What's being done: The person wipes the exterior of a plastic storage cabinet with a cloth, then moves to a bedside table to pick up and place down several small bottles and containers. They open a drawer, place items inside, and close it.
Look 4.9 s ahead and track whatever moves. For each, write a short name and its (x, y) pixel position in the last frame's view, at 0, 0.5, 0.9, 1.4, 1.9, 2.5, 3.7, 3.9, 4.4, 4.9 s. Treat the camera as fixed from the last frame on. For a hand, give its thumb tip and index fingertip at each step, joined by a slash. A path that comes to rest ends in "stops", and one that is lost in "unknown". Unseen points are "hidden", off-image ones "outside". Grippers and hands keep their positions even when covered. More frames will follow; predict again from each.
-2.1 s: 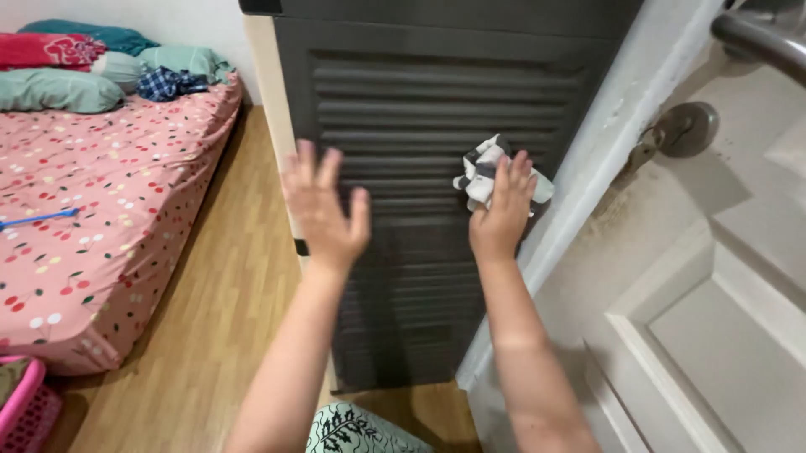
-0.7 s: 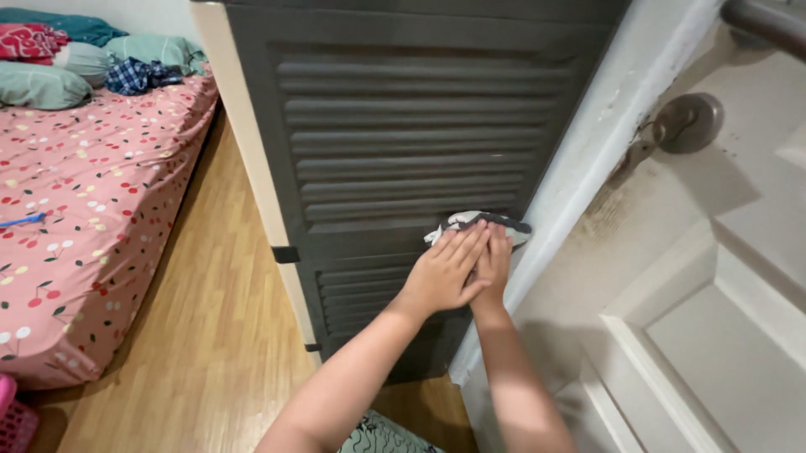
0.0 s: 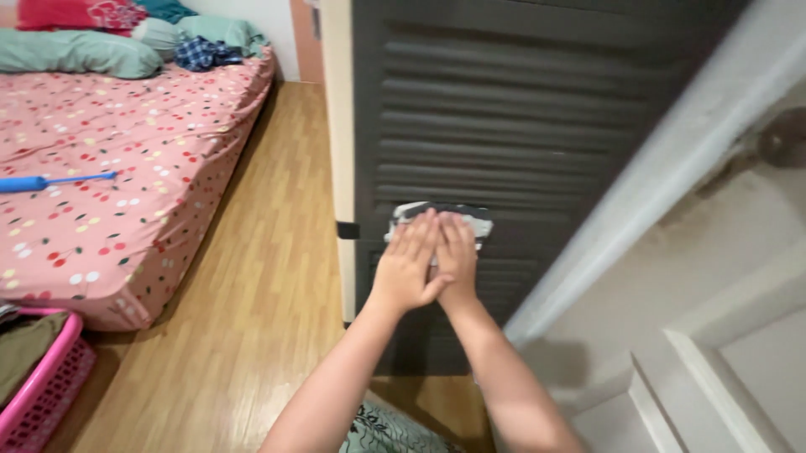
black and white striped cloth: (437, 221) (381, 270) (402, 262) (417, 281) (474, 249) (474, 287) (471, 300) (468, 266) (438, 314) (396, 320)
left hand: (456, 282)/(439, 221) (400, 313)/(373, 271) (422, 311)/(390, 263) (435, 327)/(413, 284) (490, 307)/(471, 252) (486, 337)/(475, 291) (489, 350)/(477, 301) (484, 323)/(463, 269) (454, 356)/(431, 317) (410, 347)/(384, 321)
right hand: (433, 245)/(433, 223) (385, 290)/(369, 274) (407, 281)/(388, 262) (421, 301)/(408, 285) (472, 269)/(465, 252) (474, 306)/(468, 289) (467, 325)/(471, 301) (464, 301)/(462, 272) (440, 340)/(430, 318) (394, 345)/(383, 326)

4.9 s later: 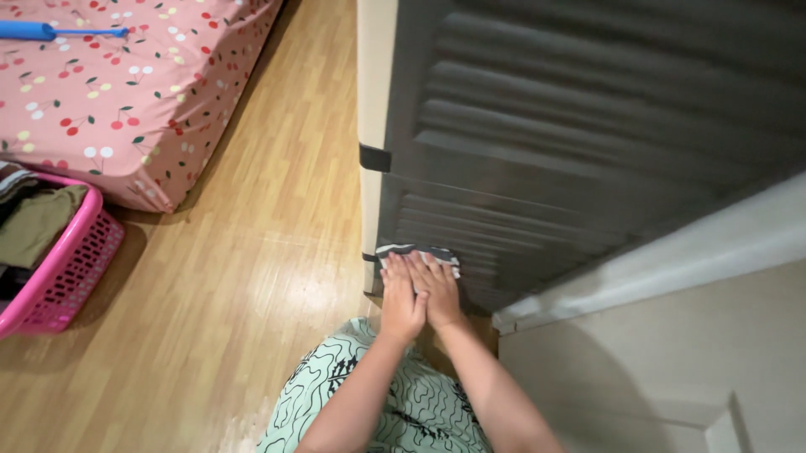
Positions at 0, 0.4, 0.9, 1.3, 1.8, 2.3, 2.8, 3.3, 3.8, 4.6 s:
black and white striped cloth: (418, 257) (417, 269) (432, 276) (434, 279) (431, 289) (475, 306) (458, 314) (401, 305) (368, 295) (375, 263)
left hand: (428, 292)/(404, 256) (410, 270)/(392, 269) (382, 267)/(404, 272) (385, 250)/(419, 270) (410, 281)/(407, 290) (455, 292)/(470, 296) (449, 300)/(455, 306) (381, 285)/(385, 293) (349, 289)/(349, 297) (355, 256)/(362, 257)
right hand: (411, 281)/(403, 259) (416, 298)/(406, 272) (493, 290)/(452, 286) (487, 299)/(461, 274) (443, 295)/(454, 306) (468, 311)/(469, 320) (461, 308)/(463, 313) (424, 309)/(417, 308) (393, 291)/(385, 292) (414, 276)/(407, 272)

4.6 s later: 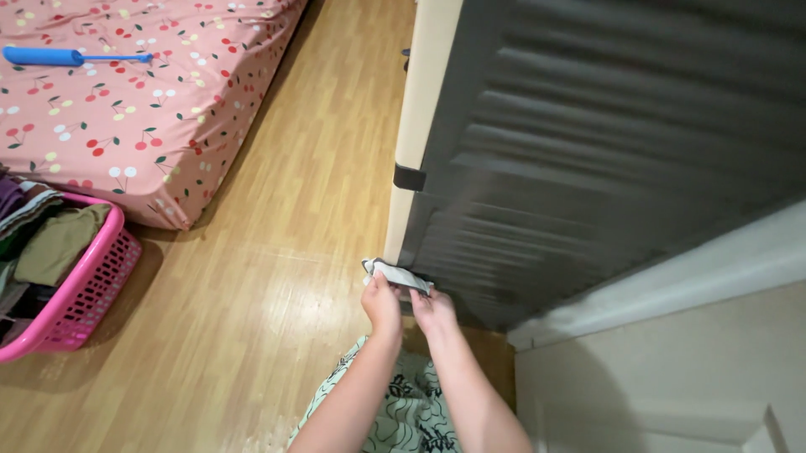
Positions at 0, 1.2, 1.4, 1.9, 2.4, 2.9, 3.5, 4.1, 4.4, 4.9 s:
black and white striped cloth: (397, 276) (427, 319) (461, 323) (460, 309) (487, 252) (515, 236) (589, 137) outside outside outside
left hand: (380, 269)/(387, 270) (366, 278)/(384, 292) (375, 287)/(389, 295) (432, 295)/(437, 307) (479, 250)/(462, 271) (489, 247)/(489, 226) (550, 132)/(576, 123) outside outside outside
right hand: (433, 289)/(425, 285) (430, 314)/(440, 313) (468, 324)/(477, 338) (473, 307)/(479, 316) (512, 279)/(509, 263) (511, 247)/(507, 225) (543, 175)/(583, 131) outside outside outside

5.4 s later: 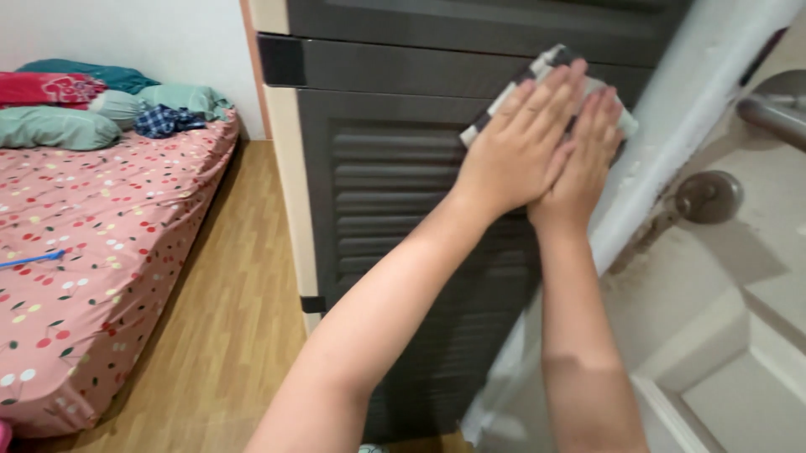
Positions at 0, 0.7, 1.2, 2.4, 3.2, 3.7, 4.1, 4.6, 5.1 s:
black and white striped cloth: (554, 103) (488, 131) (359, 141) (541, 186) (368, 182) (431, 207) (529, 214) (514, 229) (426, 226)
left hand: (578, 142)/(585, 84) (501, 180)/(510, 128) (365, 194)/(348, 132) (551, 226)/(561, 179) (373, 245)/(356, 183) (450, 260)/(426, 207) (552, 269)/(541, 213) (530, 282)/(527, 227) (437, 284)/(422, 229)
right hand: (568, 140)/(597, 98) (492, 169)/(511, 132) (358, 187)/(354, 137) (543, 209)/(564, 180) (358, 222)/(361, 180) (429, 243)/(425, 206) (515, 244)/(538, 211) (500, 250)/(522, 226) (414, 258)/(425, 223)

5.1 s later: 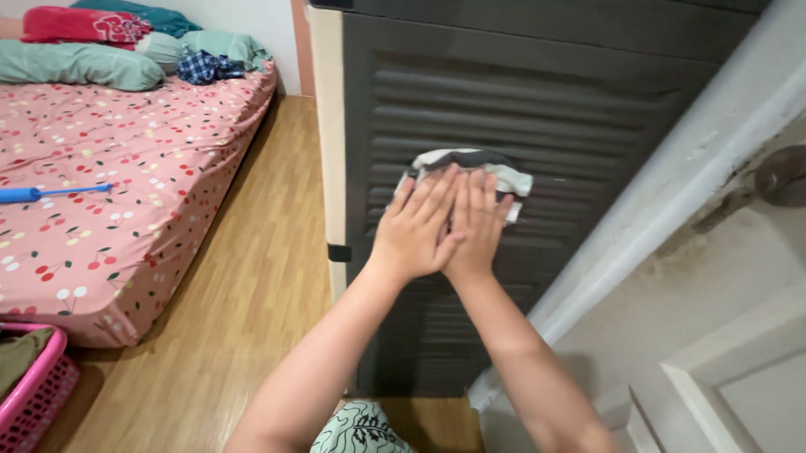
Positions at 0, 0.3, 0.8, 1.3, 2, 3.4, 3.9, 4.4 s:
black and white striped cloth: (463, 179) (401, 182) (455, 201) (526, 206) (515, 239) (380, 98) (401, 162) (398, 159)
left hand: (469, 237)/(460, 179) (413, 240)/(391, 186) (470, 252)/(448, 201) (539, 256)/(531, 209) (525, 289)/(521, 241) (408, 171)/(361, 106) (415, 221)/(388, 166) (417, 218)/(387, 161)
right hand: (446, 213)/(462, 177) (395, 222)/(387, 184) (451, 236)/(446, 202) (509, 239)/(528, 209) (498, 262)/(518, 237) (379, 148)/(359, 101) (396, 204)/(388, 163) (395, 202)/(385, 159)

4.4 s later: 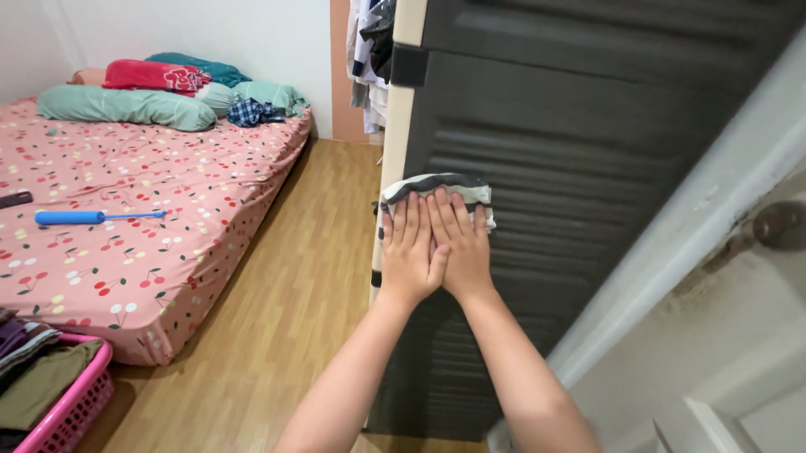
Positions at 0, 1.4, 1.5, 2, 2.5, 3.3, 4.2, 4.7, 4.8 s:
black and white striped cloth: (436, 199) outside outside outside outside outside outside outside outside
left hand: (451, 248)/(427, 200) outside outside outside outside outside outside outside outside
right hand: (431, 235)/(426, 199) outside outside (487, 18)/outside outside outside outside outside outside

